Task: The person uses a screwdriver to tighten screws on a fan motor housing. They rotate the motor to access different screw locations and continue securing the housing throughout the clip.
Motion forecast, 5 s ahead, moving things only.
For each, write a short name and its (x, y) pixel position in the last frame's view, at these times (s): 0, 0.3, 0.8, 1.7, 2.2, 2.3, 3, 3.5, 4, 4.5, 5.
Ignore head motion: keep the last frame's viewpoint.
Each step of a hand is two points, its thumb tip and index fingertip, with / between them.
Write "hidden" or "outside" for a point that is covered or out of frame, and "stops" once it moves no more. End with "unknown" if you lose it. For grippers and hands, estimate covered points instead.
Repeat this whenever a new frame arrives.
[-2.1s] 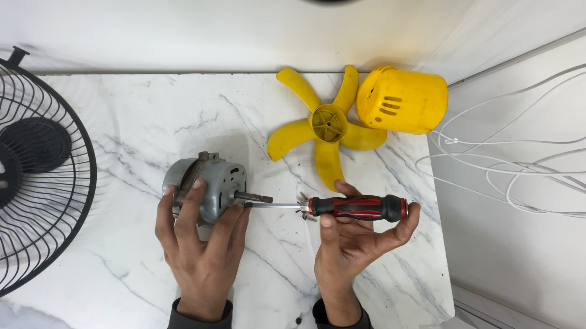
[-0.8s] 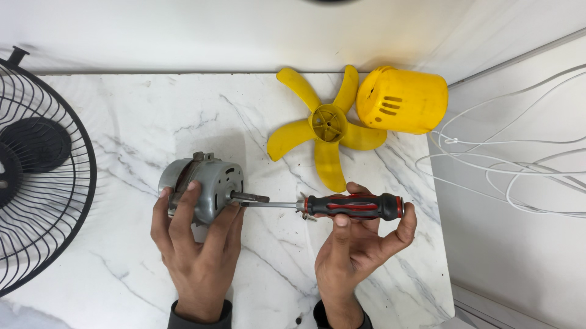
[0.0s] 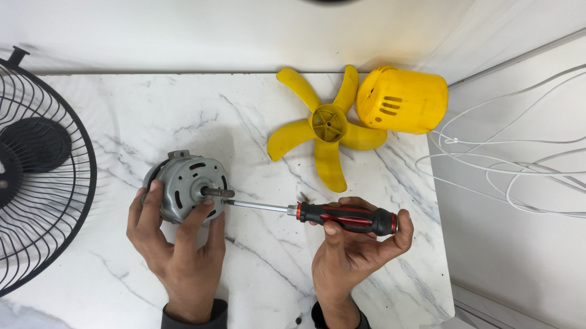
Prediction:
red and black screwdriver: (327, 215) (327, 220) (330, 213) (327, 220) (325, 217) (325, 216) (330, 217) (328, 219) (326, 223) (325, 229) (325, 228)
left hand: (221, 210)/(207, 203) (225, 209)/(213, 204) (231, 211)/(218, 206) (228, 209)/(219, 203) (229, 210)/(222, 202) (229, 208)/(222, 201) (237, 211)/(229, 205) stops
right hand: (328, 221)/(399, 211) (342, 230)/(410, 218) (332, 223)/(410, 214) (339, 227)/(405, 221) (334, 224)/(402, 221) (333, 223)/(404, 215) (336, 225)/(409, 220) (332, 227)/(408, 223) (334, 230)/(401, 230) (332, 240)/(416, 236) (331, 235)/(403, 238)

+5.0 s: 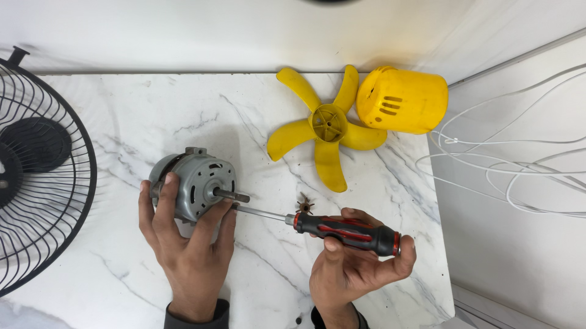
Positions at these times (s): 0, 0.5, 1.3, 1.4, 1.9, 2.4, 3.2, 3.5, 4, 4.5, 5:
grey metal fan motor: (193, 186) (194, 186) (196, 186) (196, 187) (188, 186) (197, 186) (200, 184) (200, 186) (203, 194) (197, 201) (173, 199)
red and black screwdriver: (326, 228) (327, 227) (330, 227) (330, 224) (322, 231) (327, 234) (324, 216) (326, 217) (324, 205) (333, 208) (326, 208)
left hand: (234, 212)/(226, 203) (235, 212)/(227, 205) (237, 212)/(230, 204) (237, 210)/(229, 204) (229, 210)/(218, 201) (235, 212)/(232, 207) (231, 212)/(236, 203) (231, 211)/(215, 196) (242, 212)/(187, 184) (217, 211)/(156, 182) (173, 202)/(125, 191)
right hand: (332, 235)/(404, 238) (338, 240)/(413, 233) (338, 231)/(408, 231) (342, 234)/(415, 230) (336, 246)/(411, 240) (333, 243)/(407, 248) (330, 223)/(394, 215) (336, 216)/(383, 196) (341, 197)/(337, 185) (364, 198)/(352, 188) (366, 202)/(346, 185)

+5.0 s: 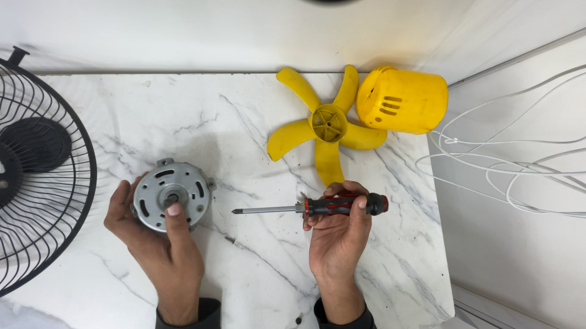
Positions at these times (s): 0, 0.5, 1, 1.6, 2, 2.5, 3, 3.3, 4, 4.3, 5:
grey metal fan motor: (172, 197) (193, 199) (190, 198) (192, 196) (196, 196) stops
red and black screwdriver: (325, 207) (325, 198) (298, 247) (304, 254) (299, 251) (276, 258) (311, 240) (305, 235) (325, 212) (310, 225) (286, 246)
left hand: (172, 201)/(124, 190) (219, 215)/(147, 192) (223, 214)/(208, 211) (197, 212)/(200, 205) (203, 212)/(205, 205) (226, 218)/(211, 203) (234, 217)/(216, 204) (232, 218)/(215, 204) (232, 218)/(214, 206) (233, 218)/(214, 206) (233, 220)/(214, 211)
right hand: (365, 201)/(345, 184) (334, 202)/(354, 175) (273, 256)/(349, 230) (288, 262)/(370, 228) (286, 245)/(363, 219) (238, 237)/(249, 203) (266, 217)/(274, 190) (256, 221)/(269, 177) (268, 211)/(275, 171) (252, 223)/(262, 176) (233, 235)/(250, 183)

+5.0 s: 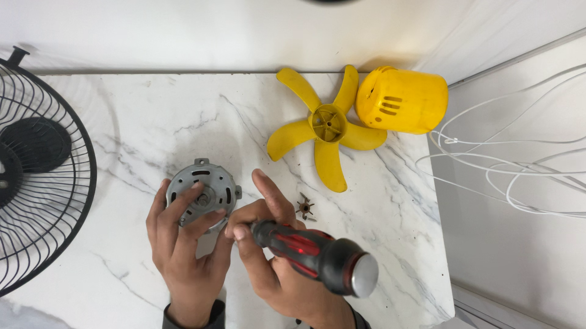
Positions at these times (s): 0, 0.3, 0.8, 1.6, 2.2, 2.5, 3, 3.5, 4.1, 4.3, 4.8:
red and black screwdriver: (287, 246) (281, 245) (263, 265) (279, 266) (288, 259) (348, 200) (316, 193) (310, 197) (326, 208) (338, 218) (309, 242)
left hand: (235, 220)/(216, 211) (233, 220)/(220, 215) (226, 223)/(221, 215) (239, 219)/(221, 216) (231, 221)/(222, 214) (231, 215)/(214, 215) (223, 219)/(218, 221) (233, 218)/(223, 213) (236, 218)/(214, 211) stops
right hand: (235, 235)/(252, 183) (232, 231)/(237, 199) (230, 271)/(270, 193) (230, 264)/(332, 233) (250, 261)/(300, 198) (324, 204)/(346, 167) (316, 197)/(307, 164) (309, 205)/(304, 162) (288, 215)/(327, 162) (284, 221)/(333, 167) (257, 231)/(304, 179)

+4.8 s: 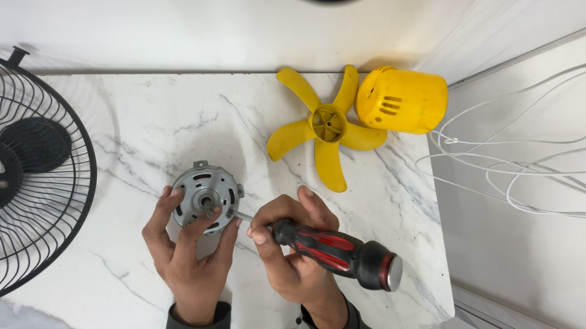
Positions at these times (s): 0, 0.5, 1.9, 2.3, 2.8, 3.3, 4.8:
red and black screwdriver: (309, 243) (313, 248) (287, 241) (300, 233) (281, 238) (300, 245) (301, 242)
left hand: (240, 220)/(216, 213) (239, 221)/(221, 216) (233, 223)/(225, 212) (236, 222)/(224, 213) (231, 223)/(226, 213) stops
right hand: (256, 231)/(304, 180) (258, 234)/(308, 184) (259, 249)/(280, 183) (257, 247)/(294, 192) (261, 245)/(280, 199) (267, 252)/(292, 194) (266, 250)/(296, 206)

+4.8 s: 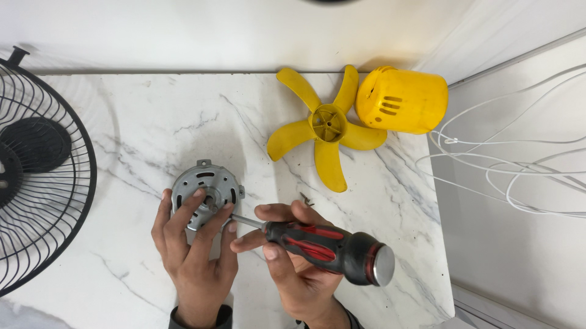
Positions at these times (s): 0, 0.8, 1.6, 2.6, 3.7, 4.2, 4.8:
red and black screwdriver: (301, 241) (289, 251) (290, 244) (291, 250) (286, 250) (296, 248) (289, 254)
left hand: (234, 225)/(229, 210) (233, 225)/(227, 210) (237, 225)/(227, 211) (233, 223)/(214, 211) (234, 224)/(223, 214) stops
right hand: (267, 249)/(297, 205) (267, 257)/(286, 216) (262, 254)/(290, 209) (260, 256)/(291, 217) (258, 257)/(285, 215) (260, 254)/(293, 216) (265, 261)/(286, 217)

